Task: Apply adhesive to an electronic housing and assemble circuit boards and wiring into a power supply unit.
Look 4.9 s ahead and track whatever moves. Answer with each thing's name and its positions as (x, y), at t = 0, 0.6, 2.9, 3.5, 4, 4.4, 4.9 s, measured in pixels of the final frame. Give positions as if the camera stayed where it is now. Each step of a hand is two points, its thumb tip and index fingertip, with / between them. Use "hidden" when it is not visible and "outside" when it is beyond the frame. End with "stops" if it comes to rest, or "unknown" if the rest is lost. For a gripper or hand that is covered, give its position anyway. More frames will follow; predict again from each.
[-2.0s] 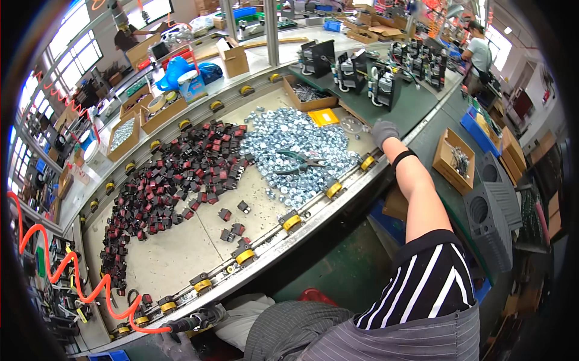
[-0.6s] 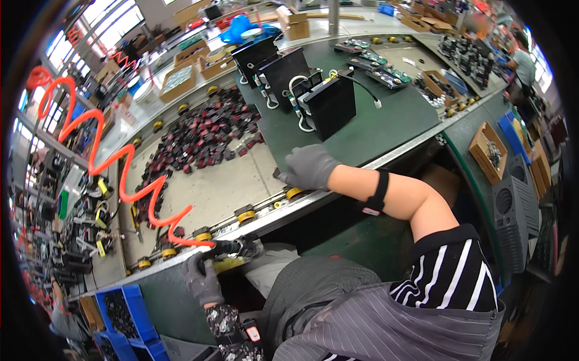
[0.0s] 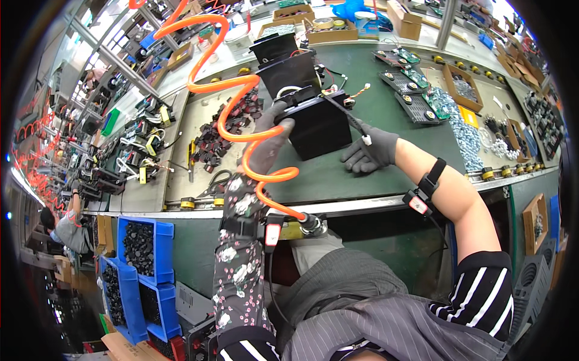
black power supply unit with wiring: (317, 122) (266, 158) (264, 144) (260, 150) (276, 143) (281, 135) (284, 131)
left hand: (279, 123)/(274, 114) (202, 162)/(220, 163) (233, 124)/(223, 112) (222, 130)/(223, 111) (220, 115)/(222, 109) (221, 110)/(222, 104) (222, 104)/(225, 102)
right hand: (349, 118)/(342, 158) (283, 145)/(271, 153) (240, 94)/(241, 102) (231, 103)/(231, 97) (243, 110)/(248, 109) (245, 105)/(250, 104) (241, 113)/(244, 105)

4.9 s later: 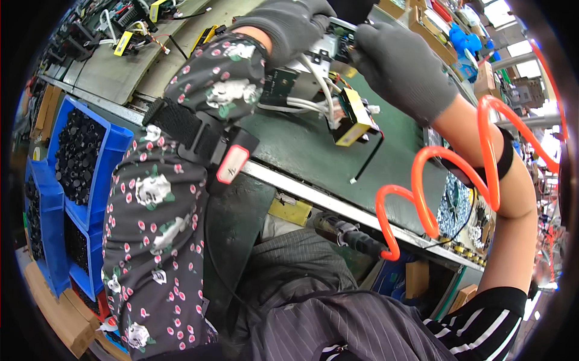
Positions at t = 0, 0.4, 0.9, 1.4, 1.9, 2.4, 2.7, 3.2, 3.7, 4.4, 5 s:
black power supply unit with wiring: (312, 79) (303, 90) (309, 83) (339, 93) (346, 101) (347, 98) (358, 101) (368, 100) (353, 127) (371, 116) (368, 115)
black power supply unit with wiring: (348, 9) (348, 9) (348, 9) (348, 9) (348, 9) (348, 9) (348, 9) (348, 9) (348, 9) (340, 57) (347, 52)
left hand: (324, 16)/(323, 15) (303, 24)/(297, 16) (295, 18)/(295, 21) (327, 29)/(322, 41) (331, 59)/(334, 57) (318, 95)/(320, 94) (314, 96)/(316, 97) (330, 66)/(329, 71) (335, 62)/(323, 63) (341, 117)/(319, 99) (337, 27)/(330, 47)
right hand: (355, 51)/(364, 45) (320, 45)/(318, 24) (345, 22)/(343, 20) (384, 44)/(377, 29) (447, 81)/(451, 82) (413, 74)/(422, 77) (407, 86)/(415, 89) (399, 88)/(404, 91) (398, 92)/(394, 119) (361, 81)/(335, 104) (361, 76)/(343, 78)

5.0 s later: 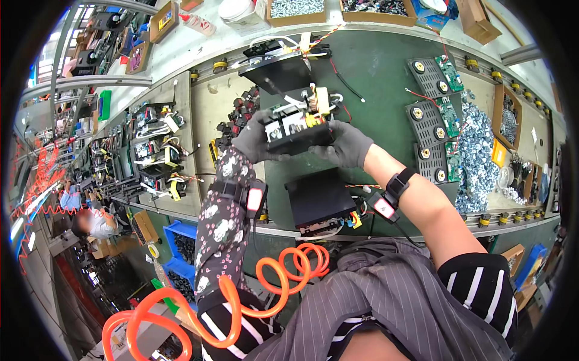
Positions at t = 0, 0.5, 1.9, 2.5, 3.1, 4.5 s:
black power supply unit with wiring: (297, 125) (297, 115) (313, 129) (316, 132) (314, 129) (318, 132)
left hand: (272, 111)/(287, 117) (262, 154)/(255, 92) (304, 99)/(293, 98) (305, 111)/(305, 98) (295, 101)/(295, 91) (302, 101)/(289, 94)
right hand: (329, 122)/(314, 138) (327, 112)/(318, 75) (335, 112)/(328, 101) (310, 89)/(314, 87) (320, 98)/(326, 95) (312, 93)/(310, 98)

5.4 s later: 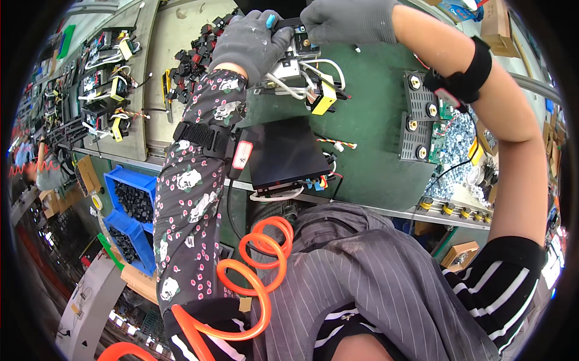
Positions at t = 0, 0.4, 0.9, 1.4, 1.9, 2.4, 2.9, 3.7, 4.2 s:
black power supply unit with wiring: (297, 68) (285, 70) (304, 67) (313, 68) (296, 72) (293, 77) (294, 78) (290, 77) (291, 70)
left hand: (288, 30)/(274, 20) (285, 28)/(272, 22) (296, 30)/(278, 18) (295, 30)/(279, 17) (290, 35)/(283, 15) (270, 52)/(266, 16) (275, 50)/(278, 21) (278, 48)/(280, 15) (268, 51)/(269, 22)
right hand: (318, 37)/(322, 34) (320, 38)/(321, 34) (328, 54)/(328, 40) (329, 55)/(328, 46) (320, 54)/(320, 43) (278, 51)/(275, 40) (293, 61)/(279, 58) (281, 45)/(279, 42) (265, 28)/(256, 15)

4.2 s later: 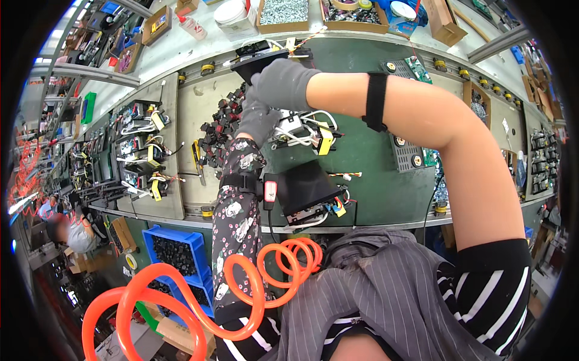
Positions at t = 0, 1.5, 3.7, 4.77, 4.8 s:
left hand: (277, 115)/(272, 92) (286, 105)/(278, 83) (279, 94)/(272, 90) stops
right hand: (272, 97)/(263, 88) (301, 104)/(304, 99) (310, 96)/(317, 90) (299, 96)/(306, 92) (299, 95)/(306, 91)

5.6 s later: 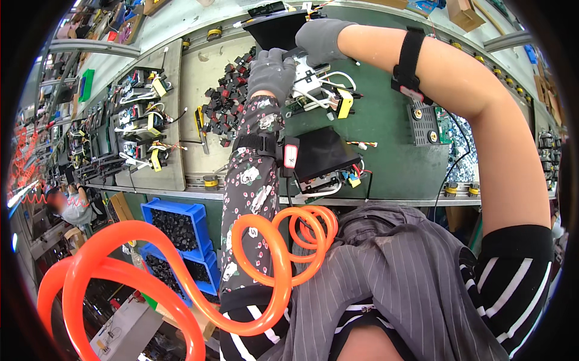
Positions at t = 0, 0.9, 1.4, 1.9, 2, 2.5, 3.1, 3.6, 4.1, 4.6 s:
left hand: (289, 59)/(282, 54) (287, 57)/(276, 53) (297, 62)/(289, 57) (304, 70)/(313, 56) (303, 72)/(314, 59) (311, 67)/(308, 52) (309, 64)/(310, 53) (301, 78)/(318, 70) (296, 71)/(307, 62) (297, 72)/(306, 68)
right hand: (315, 60)/(318, 51) (310, 55)/(314, 53) (322, 67)/(334, 65) (327, 65)/(330, 56) (325, 64)/(328, 56) (319, 76)/(320, 59) (317, 74)/(323, 52) (313, 88)/(322, 56) (314, 85)/(308, 60) (316, 87)/(308, 58)

